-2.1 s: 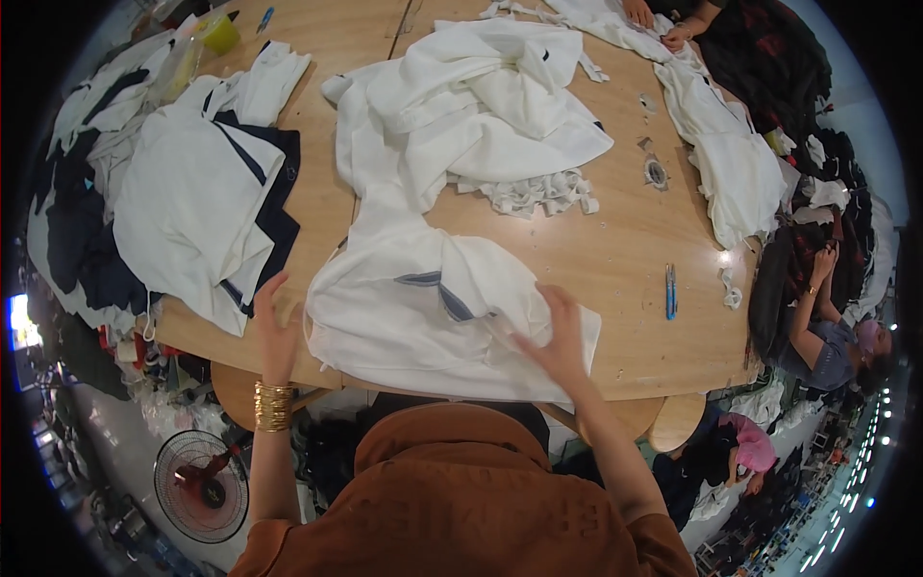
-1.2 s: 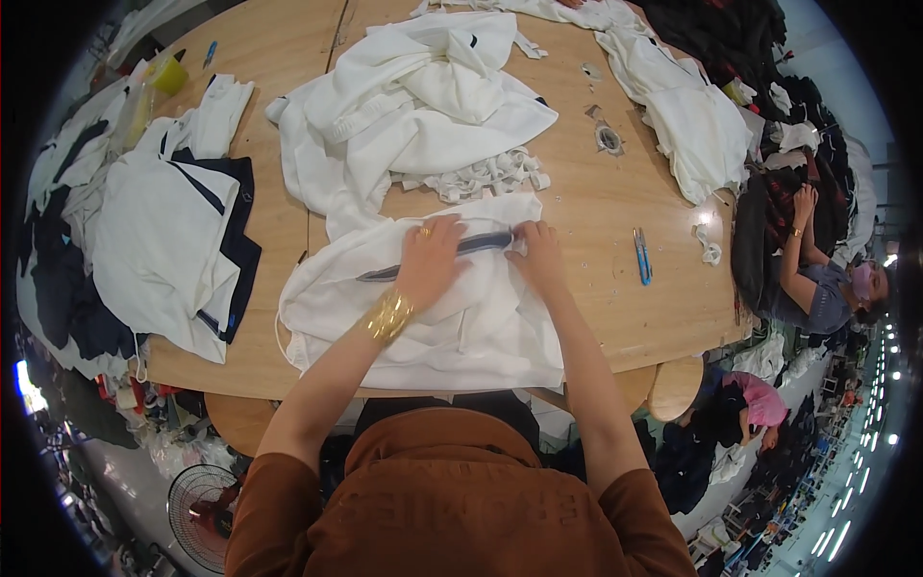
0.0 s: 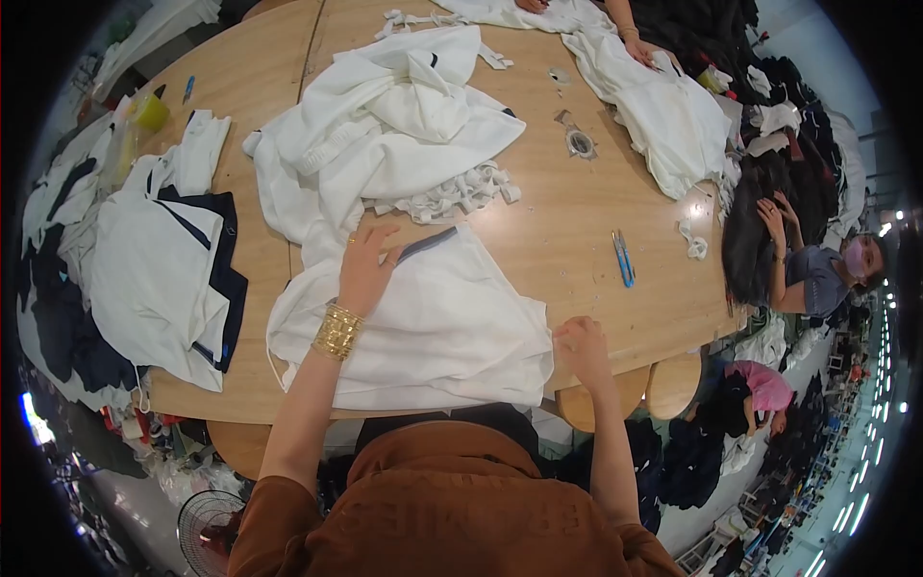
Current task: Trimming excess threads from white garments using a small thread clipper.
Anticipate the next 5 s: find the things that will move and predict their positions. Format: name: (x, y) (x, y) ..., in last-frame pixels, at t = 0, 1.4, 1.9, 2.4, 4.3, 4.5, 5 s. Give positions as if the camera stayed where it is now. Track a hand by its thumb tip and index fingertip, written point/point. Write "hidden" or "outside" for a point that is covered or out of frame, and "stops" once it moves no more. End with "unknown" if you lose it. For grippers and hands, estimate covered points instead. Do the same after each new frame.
white shorts with a blue-gray side stripe: (421, 320) (397, 313) (424, 331) (481, 224) (444, 279) (438, 290) (425, 290)
left hand: (396, 246)/(396, 229) (266, 303)/(300, 300) (235, 263)/(286, 251) (279, 292)/(275, 264) (308, 260)/(301, 242) (323, 278)/(311, 256) (426, 327)/(427, 317)
right hand: (561, 345)/(562, 340) (451, 253)/(465, 243) (522, 232)/(514, 230) (634, 279)/(625, 276) (610, 249)/(603, 240) (554, 290)/(558, 277) (477, 293)/(480, 294)

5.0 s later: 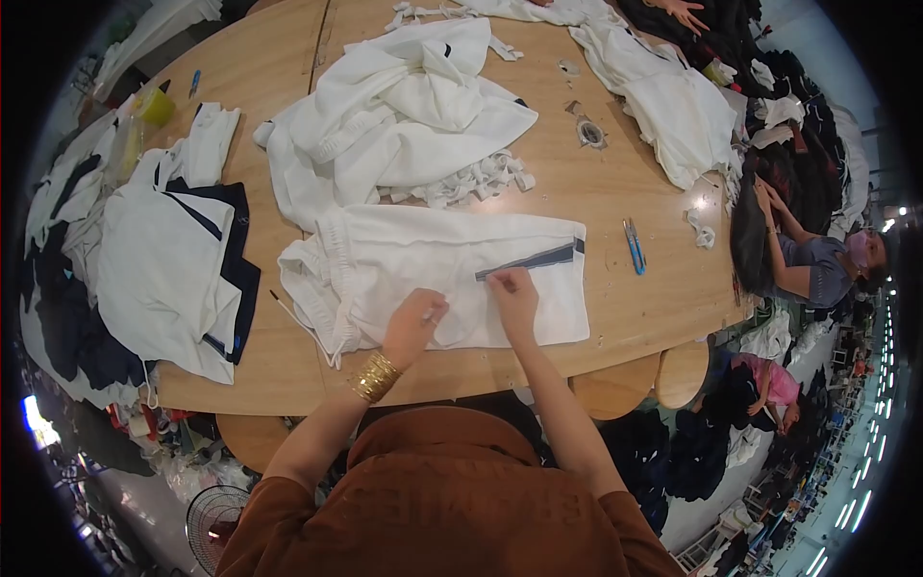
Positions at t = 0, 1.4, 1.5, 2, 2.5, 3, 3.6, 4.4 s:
white shorts with a blue-gray side stripe: (440, 277) (430, 270) (430, 272) (434, 284) (459, 243) (448, 274) (447, 266) (553, 312)
left hand: (441, 314)/(441, 304) (313, 271)/(304, 258) (318, 277)/(310, 265) (345, 232)/(355, 233) (359, 329)/(363, 316) (387, 355)/(384, 332) (393, 280)/(399, 261) (544, 312)/(534, 287)
right hand: (491, 279)/(494, 281) (595, 296)/(594, 289) (579, 265)/(577, 255) (544, 231)/(548, 214) (616, 314)/(607, 298) (468, 329)/(466, 319) (437, 328)/(434, 308) (580, 295)/(589, 293)

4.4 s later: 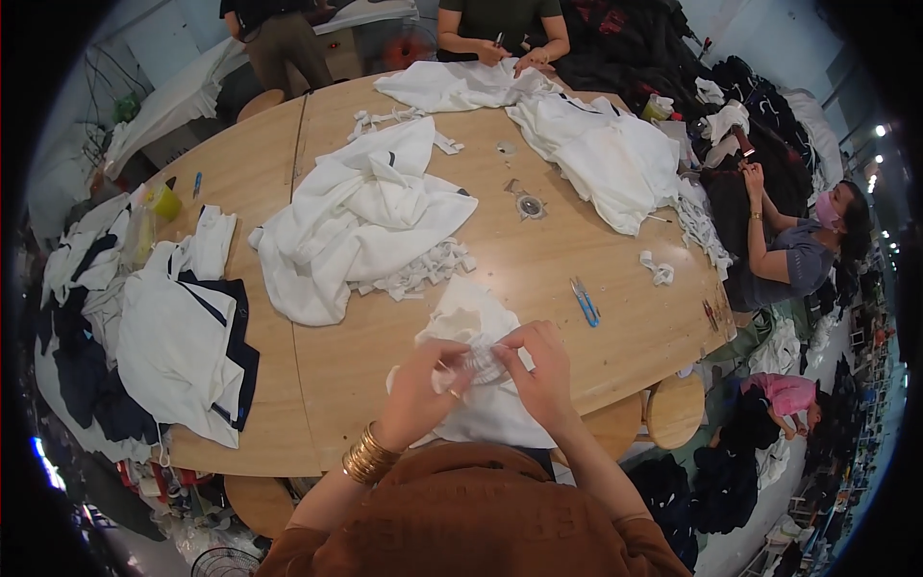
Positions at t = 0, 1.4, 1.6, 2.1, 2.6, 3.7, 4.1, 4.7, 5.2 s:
white shorts with a blue-gray side stripe: (476, 368) (474, 347) (479, 337) (476, 350) stops
left hand: (468, 369)/(457, 350) (457, 345)/(468, 332) (448, 331)/(460, 324) (458, 337)/(469, 340) (484, 355)/(495, 347) (477, 361)/(482, 344) (471, 361)/(473, 333) (446, 350)/(441, 358) (448, 362)/(437, 370)
right hand: (500, 350)/(506, 348) (496, 337)/(501, 328) (511, 452)/(506, 443) (497, 344)/(500, 330) (526, 386)/(529, 375) (510, 360)/(507, 346) (505, 348)/(506, 339) (574, 266)/(582, 252) (594, 300)/(589, 304)

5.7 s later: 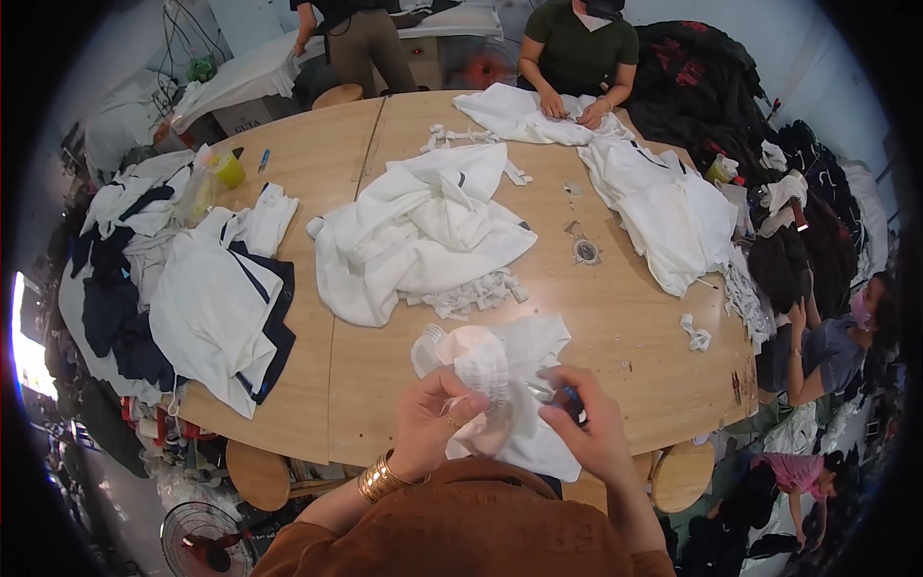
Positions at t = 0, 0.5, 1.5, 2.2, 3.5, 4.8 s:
white shorts with a blue-gray side stripe: (498, 387) (486, 383) (491, 373) (499, 370) (483, 374) (508, 373)
blue thread clipper: (560, 392) (505, 391) (509, 393) (496, 411) (509, 400) (547, 396)
left hand: (480, 399)/(471, 402) (490, 410)/(479, 405) (492, 408)/(469, 392) (489, 396)/(479, 362) (485, 395)/(485, 387) (482, 391)/(478, 385)
right hand: (551, 405)/(555, 381) (528, 402)/(541, 381) (528, 403)/(539, 385) (500, 415)/(513, 390) (517, 403)/(530, 385) (523, 402)/(537, 384)

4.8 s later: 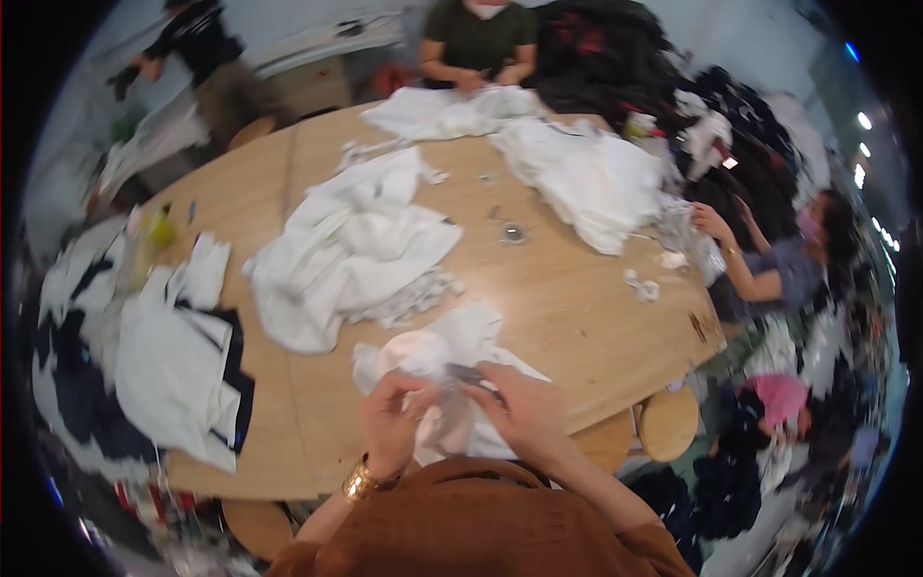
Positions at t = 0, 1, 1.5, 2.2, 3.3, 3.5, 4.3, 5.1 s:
white shorts with a blue-gray side stripe: (450, 368) (423, 370) (427, 369) (426, 367) (431, 381) (433, 383) (424, 373) (434, 381)
blue thread clipper: (473, 378) (467, 384) (474, 384) (468, 382) (489, 370) (493, 368) (477, 378) (490, 382)
left hand: (430, 391)/(424, 387) (442, 402)/(436, 400) (437, 403)/(431, 401) (440, 403)/(433, 401) (426, 389)/(421, 378) (417, 385)/(415, 385) (431, 392)/(428, 391) (434, 384)/(422, 352)
right hand: (472, 391)/(482, 371) (466, 396)/(473, 380) (471, 397)/(477, 379) (466, 396)/(474, 377) (452, 383)/(456, 371) (465, 378)/(478, 362) (471, 390)/(483, 374) (452, 396)/(460, 377)

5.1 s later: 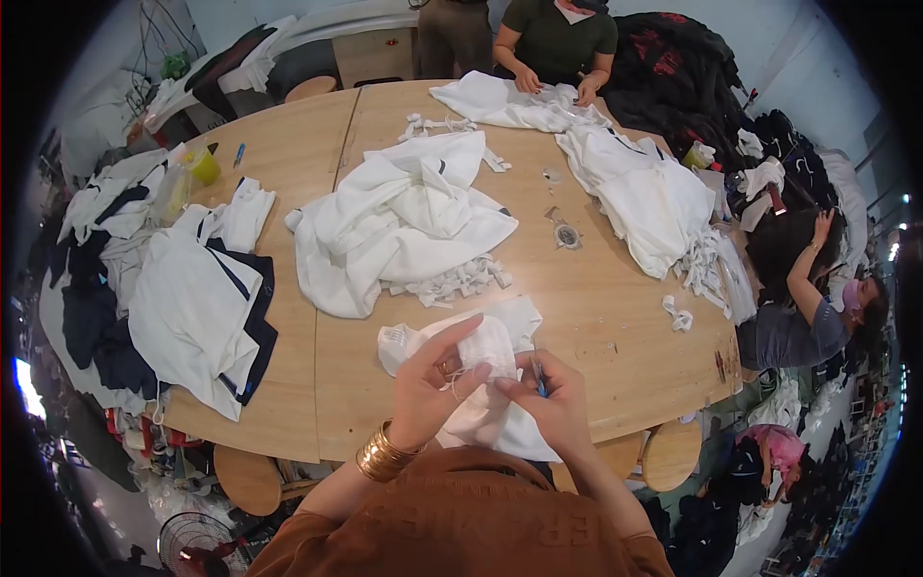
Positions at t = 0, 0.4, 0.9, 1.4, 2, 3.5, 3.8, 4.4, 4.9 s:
blue thread clipper: (538, 379) (541, 371) (528, 373) (525, 374) (521, 375) (559, 379) (558, 372) (542, 381) (542, 401)
left hand: (483, 371)/(479, 336) (479, 372)/(478, 366) (489, 386)/(487, 380) (489, 387)/(489, 381) (491, 390)/(492, 383) (484, 371)/(492, 355) (488, 385)/(497, 357) stops
right hand: (498, 386)/(509, 369) (510, 378)/(524, 365) (522, 384)/(536, 371) unknown

